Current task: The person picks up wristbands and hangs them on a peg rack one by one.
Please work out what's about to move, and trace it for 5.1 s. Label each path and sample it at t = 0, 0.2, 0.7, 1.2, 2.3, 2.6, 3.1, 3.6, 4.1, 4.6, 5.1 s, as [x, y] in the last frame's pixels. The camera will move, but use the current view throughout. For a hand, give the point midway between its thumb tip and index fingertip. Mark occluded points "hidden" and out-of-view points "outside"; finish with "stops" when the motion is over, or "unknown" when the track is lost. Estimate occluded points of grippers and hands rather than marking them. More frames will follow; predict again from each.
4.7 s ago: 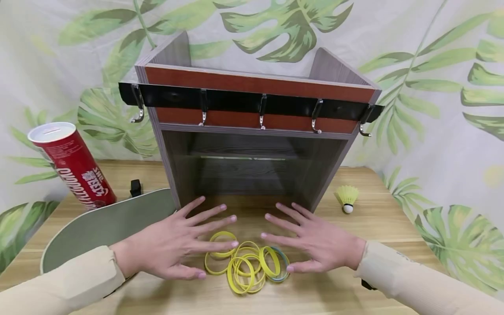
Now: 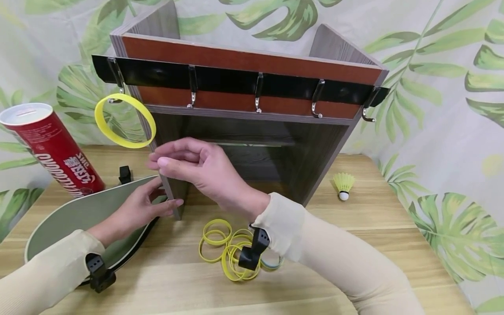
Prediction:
yellow wristband: [217, 232] [217, 232] [217, 232] [217, 232] [217, 225] [204, 214] [183, 188] [186, 138] [197, 123] stops
right hand: [151, 160] [171, 167] [207, 205] [214, 220] [218, 214] [208, 204] [197, 181] [202, 150] [209, 139] [205, 145] [203, 155]

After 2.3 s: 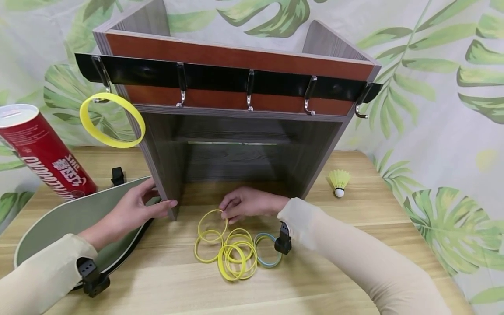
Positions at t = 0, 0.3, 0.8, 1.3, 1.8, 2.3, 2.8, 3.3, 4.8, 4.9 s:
yellow wristband: [213, 225] [198, 214] [175, 189] [177, 138] [188, 122] stops
right hand: [213, 214] [202, 204] [190, 181] [194, 150] [201, 138] [197, 145] [196, 155] [214, 200] [234, 256] [235, 249]

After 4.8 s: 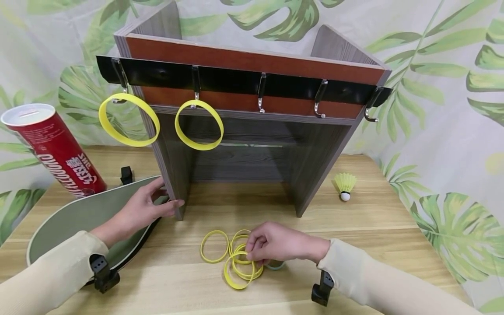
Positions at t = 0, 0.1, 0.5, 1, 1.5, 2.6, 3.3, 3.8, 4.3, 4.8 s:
yellow wristband: [239, 270] [238, 264] [239, 235] [242, 191] [257, 142] [257, 127] stops
right hand: [240, 256] [241, 250] [245, 224] [252, 184] [270, 149] [266, 142] [250, 175] [244, 230] [240, 242] [236, 244]

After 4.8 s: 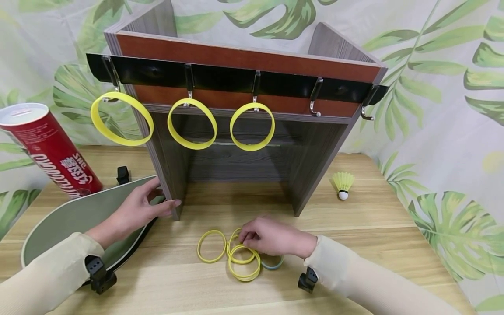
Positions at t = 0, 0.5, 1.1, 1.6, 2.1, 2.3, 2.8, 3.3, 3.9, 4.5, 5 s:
yellow wristband: [244, 262] [244, 262] [244, 260] [243, 256] [242, 247] [245, 240] [263, 202] [293, 159] [306, 127] stops
right hand: [233, 244] [233, 244] [234, 242] [237, 236] [241, 230] [247, 223] [268, 191] [299, 155] [308, 138] [303, 145] [287, 164]

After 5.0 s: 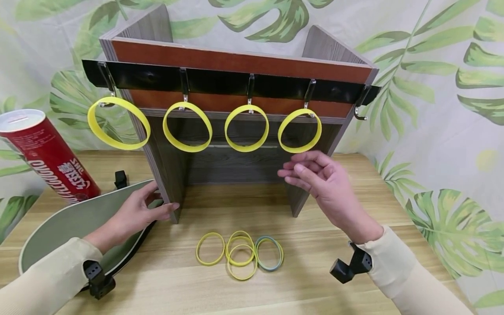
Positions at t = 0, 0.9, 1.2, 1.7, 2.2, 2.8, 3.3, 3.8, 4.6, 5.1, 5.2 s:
yellow wristband: [242, 262] [242, 262] [242, 262] [242, 263] [242, 264] [249, 246] [272, 222] [313, 191] [359, 127] [348, 132] [347, 131]
right hand: [283, 165] [241, 237] [238, 242] [234, 247] [235, 248] [252, 232] [277, 213] [320, 185] [365, 132] [354, 136] [353, 138]

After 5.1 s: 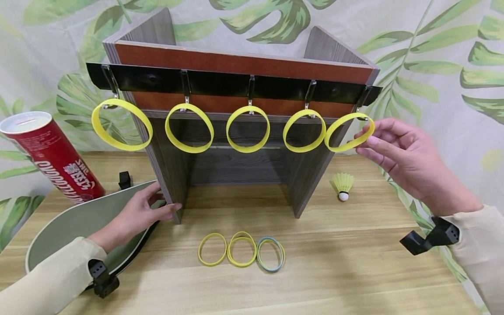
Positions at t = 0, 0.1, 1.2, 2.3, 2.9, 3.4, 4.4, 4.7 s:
yellow wristband: [242, 250] [242, 250] [242, 250] [242, 250] [244, 247] [242, 240] [156, 223] [121, 191]
right hand: [356, 137] [354, 139] [284, 193] [223, 236] [230, 233] [235, 227] [173, 208] [148, 189]

